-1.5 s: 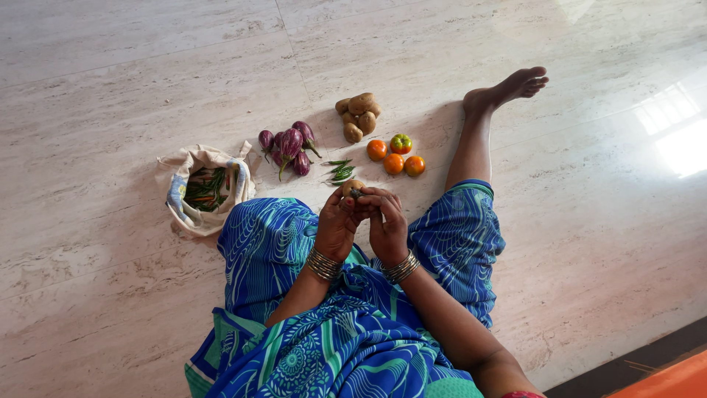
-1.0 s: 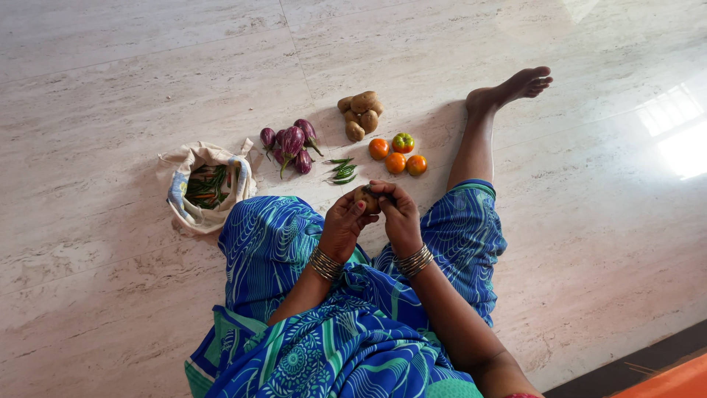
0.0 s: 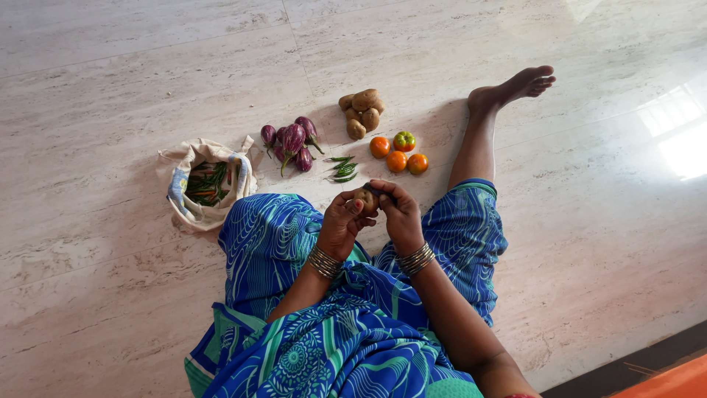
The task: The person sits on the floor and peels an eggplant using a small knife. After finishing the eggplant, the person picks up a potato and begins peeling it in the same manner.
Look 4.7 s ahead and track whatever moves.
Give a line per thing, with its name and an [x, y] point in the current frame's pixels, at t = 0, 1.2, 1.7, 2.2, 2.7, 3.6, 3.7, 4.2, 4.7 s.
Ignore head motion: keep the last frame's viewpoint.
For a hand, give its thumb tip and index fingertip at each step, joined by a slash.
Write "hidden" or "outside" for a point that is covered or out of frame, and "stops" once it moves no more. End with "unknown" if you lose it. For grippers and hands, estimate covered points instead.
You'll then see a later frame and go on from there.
small brown potato: [365, 200] [362, 205] [368, 203] [356, 190] [374, 206] [375, 203] [378, 205] [367, 205] [374, 204]
small dark green scraper: [371, 189] hidden [367, 189] [352, 195] [387, 196] [380, 194] [385, 195] [368, 196] [377, 193]
right hand: [380, 196]/[373, 184] [372, 209]/[359, 197] [385, 205]/[371, 190] [369, 209]/[359, 200] [390, 201]/[386, 187] [391, 198]/[382, 190] [393, 197]/[384, 188] [378, 210]/[365, 199] [389, 200]/[377, 193]

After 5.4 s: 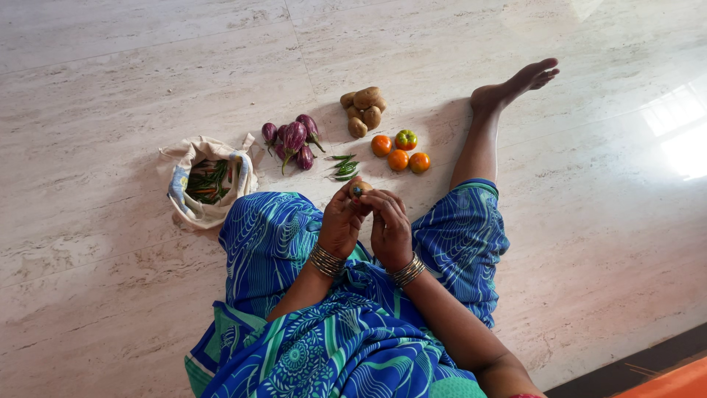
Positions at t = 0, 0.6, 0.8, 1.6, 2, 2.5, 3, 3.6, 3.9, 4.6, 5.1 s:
small brown potato: [361, 190] [377, 206] [370, 202] [374, 205] [360, 194] [372, 200] [364, 193] [374, 204] [360, 191] [379, 200] [362, 184]
small dark green scraper: [357, 191] [385, 193] [374, 188] [378, 193] [362, 194] [377, 191] [367, 192] [378, 193] [361, 194] [383, 189] [363, 189]
left hand: [357, 198]/[359, 179] [373, 210]/[378, 194] [366, 205]/[369, 189] [364, 205]/[373, 192] [354, 199]/[358, 183] [364, 207]/[366, 186] [361, 202]/[361, 183] [374, 213]/[368, 194] [361, 201]/[354, 183] [373, 210]/[373, 189] [361, 195]/[359, 174]
right hand: [376, 207]/[364, 197] [391, 197]/[388, 186] [387, 200]/[382, 192] [389, 197]/[386, 188] [375, 207]/[368, 200] [388, 199]/[383, 192] [382, 204]/[375, 197] [388, 196]/[383, 188] [375, 204]/[368, 197] [393, 193]/[388, 184] [375, 201]/[368, 195]

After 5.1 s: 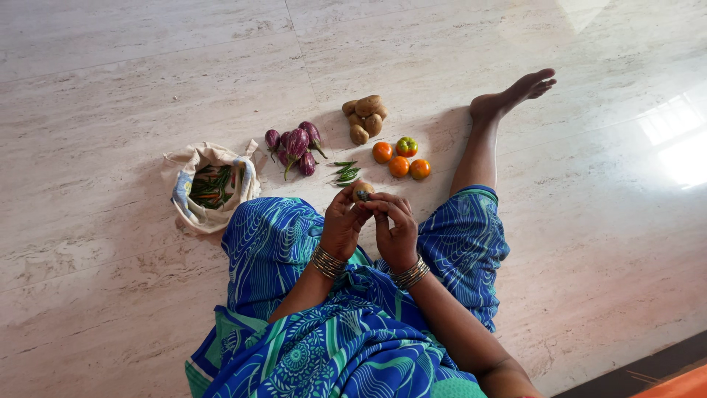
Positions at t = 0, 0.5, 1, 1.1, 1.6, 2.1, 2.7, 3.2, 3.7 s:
small brown potato: [362, 192] [381, 205] [364, 191] [366, 193] [378, 208] [370, 199] [363, 194] [380, 208] [364, 190]
small dark green scraper: [363, 196] [383, 192] [365, 196] [369, 197] [376, 196] [375, 199] [363, 201] [385, 196] [364, 200]
left hand: [362, 202]/[359, 182] [380, 212]/[377, 193] [365, 202]/[358, 184] [367, 204]/[362, 184] [385, 220]/[381, 195] [368, 208]/[364, 185] [365, 206]/[358, 185] [379, 215]/[380, 195] [365, 204]/[362, 181]
right hand: [375, 207]/[369, 202] [393, 195]/[389, 186] [377, 207]/[374, 203] [382, 205]/[380, 199] [391, 204]/[385, 197] [386, 206]/[384, 199] [376, 213]/[373, 210] [396, 201]/[391, 194] [381, 212]/[374, 209]

